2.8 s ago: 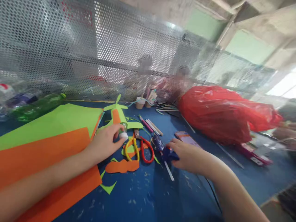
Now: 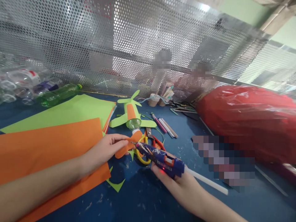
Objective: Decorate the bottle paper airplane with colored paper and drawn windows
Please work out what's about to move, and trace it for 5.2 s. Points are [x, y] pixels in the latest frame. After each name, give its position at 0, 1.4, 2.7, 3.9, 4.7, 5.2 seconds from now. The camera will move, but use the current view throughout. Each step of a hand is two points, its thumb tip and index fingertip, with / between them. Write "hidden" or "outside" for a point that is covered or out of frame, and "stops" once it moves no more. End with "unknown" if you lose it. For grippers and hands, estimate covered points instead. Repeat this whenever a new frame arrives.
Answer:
blue hot glue gun: [164, 162] [157, 167] [158, 168] [158, 169] [180, 147] [175, 146]
orange paper propeller: [129, 144] [132, 144] [132, 144] [132, 144] [133, 162] [134, 160]
left hand: [130, 140]/[132, 142] [134, 151]/[133, 143] [132, 152]/[131, 144] [132, 151]/[131, 146] [130, 163]/[132, 150] [130, 144]/[132, 140]
right hand: [152, 168]/[148, 159] [151, 169]/[153, 174] [152, 170]/[155, 177] [151, 172]/[154, 178] [167, 149]/[169, 162] [161, 147]/[164, 157]

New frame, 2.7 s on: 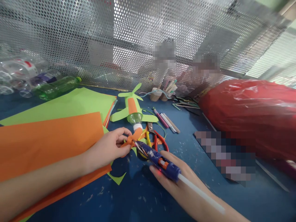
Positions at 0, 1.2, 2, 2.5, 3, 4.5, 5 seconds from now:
blue hot glue gun: [160, 162] [159, 163] [185, 142] [180, 142] [180, 149] [166, 158] [164, 158]
orange paper propeller: [133, 139] [133, 139] [134, 157] [134, 154] stops
left hand: [133, 146]/[132, 139] [133, 145]/[133, 140] [131, 157]/[133, 144] [131, 138]/[133, 134] [139, 122]/[144, 116] [141, 126]/[147, 117] [141, 126]/[147, 117]
right hand: [154, 164]/[157, 171] [152, 166]/[155, 172] [170, 144]/[172, 157] [163, 142]/[166, 152] [165, 149]/[164, 151] [167, 158]/[167, 162] [165, 158]/[164, 161]

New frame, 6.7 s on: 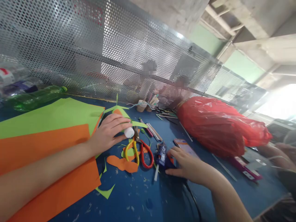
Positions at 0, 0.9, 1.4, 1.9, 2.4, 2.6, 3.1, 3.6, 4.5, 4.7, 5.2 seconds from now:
blue hot glue gun: [162, 156] [165, 146] stops
orange paper propeller: [122, 164] [129, 153] [132, 143] [132, 143] [131, 143] stops
left hand: [128, 135]/[132, 126] [128, 135]/[133, 125] [128, 139]/[136, 132] [128, 140]/[136, 132] [127, 138]/[137, 132] [127, 138]/[137, 132] [127, 138]/[137, 132] [128, 138]/[137, 132] [127, 138]/[136, 131] [129, 141]/[137, 132] [127, 140]/[137, 134]
right hand: [168, 169]/[169, 162] [135, 155]/[133, 157] [137, 145]/[140, 144] [136, 144]/[141, 143] [135, 142]/[141, 142] [135, 142]/[141, 142] [136, 142]/[141, 144] [138, 142]/[139, 137] [133, 145]/[133, 142] [132, 144]/[133, 142] [130, 144]/[136, 140]

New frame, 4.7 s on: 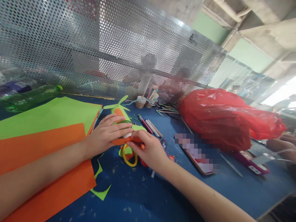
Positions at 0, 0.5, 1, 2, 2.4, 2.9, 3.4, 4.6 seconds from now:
bottle airplane with green paper wings: [120, 116] [121, 117] [122, 118] [125, 121] [125, 121] [125, 125] [126, 119] [130, 115]
orange paper propeller: [126, 140] [126, 141] [128, 142] [125, 150] [128, 149] [129, 151] [131, 146] [130, 147]
left hand: [125, 139]/[134, 130] [124, 138]/[134, 131] [123, 138]/[134, 132] [122, 140]/[136, 138] [122, 141]/[136, 141] [117, 142]/[128, 125] [105, 106]/[109, 113] [131, 133]/[135, 134]
right hand: [129, 142]/[130, 140] [127, 142]/[133, 138] [128, 146]/[134, 137] [129, 147]/[137, 144] [128, 153]/[137, 147] [130, 154]/[130, 146] [131, 148]/[131, 141] [130, 148]/[128, 140]

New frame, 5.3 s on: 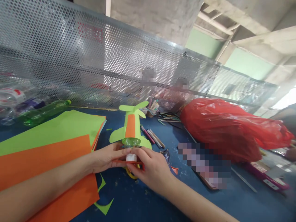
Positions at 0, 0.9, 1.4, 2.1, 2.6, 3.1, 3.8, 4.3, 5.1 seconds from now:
bottle airplane with green paper wings: [132, 128] [123, 119] [119, 120] [117, 126] [123, 128] [129, 139] [138, 134] [134, 136] [118, 127]
blue hot glue gun: [166, 157] [166, 157] [169, 168] [171, 164] [170, 161] [173, 163] stops
orange paper propeller: [132, 162] [123, 147] [123, 148] [111, 157] [110, 162] [103, 181] [108, 141] [105, 145] [92, 132]
scissors with yellow and red handles: [133, 174] [133, 174] [133, 174] [133, 174] [133, 174] [133, 174] [133, 174] [133, 174] [139, 150]
left hand: [133, 148]/[137, 147] [125, 136]/[125, 136] [122, 136]/[124, 138] [113, 145]/[116, 147] [114, 149]/[118, 148] [103, 166]/[111, 162] [105, 137]/[120, 136] [121, 150]/[119, 127] [111, 132]/[108, 121]
right hand: [129, 163]/[130, 155] [154, 157]/[161, 162] [175, 180]/[173, 174] [180, 176]/[175, 168] [165, 161]/[162, 152] [147, 143]/[141, 138] [150, 136]/[148, 133] [146, 137]/[142, 136] [135, 169]/[135, 165]

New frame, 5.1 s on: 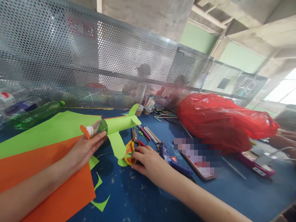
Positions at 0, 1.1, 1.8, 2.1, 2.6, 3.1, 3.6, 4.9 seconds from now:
bottle airplane with green paper wings: [113, 125] [118, 129] [118, 128] [118, 128] [117, 128] [117, 131] [119, 131] [121, 136]
orange paper propeller: [86, 132] [91, 132] [92, 132] [91, 132] [89, 135] [85, 139] stops
scissors with yellow and red handles: [135, 147] [143, 142] [143, 142] [143, 142] [143, 142] [143, 142] [143, 142] hidden
magenta marker: hidden hidden hidden hidden [148, 126] [156, 129] [152, 129] [134, 147]
left hand: [106, 131]/[103, 121] [107, 134]/[106, 125] [106, 133]/[107, 128] [106, 133]/[106, 129] [107, 140]/[107, 137] [121, 149]/[119, 153] [112, 139]/[110, 129] [124, 154]/[130, 152]
right hand: [132, 165]/[131, 162] [152, 136]/[153, 133] [148, 135]/[148, 131] [145, 133]/[147, 130] [158, 118]/[160, 120] [158, 119]/[162, 126] [158, 122]/[161, 126] [133, 143]/[131, 146]

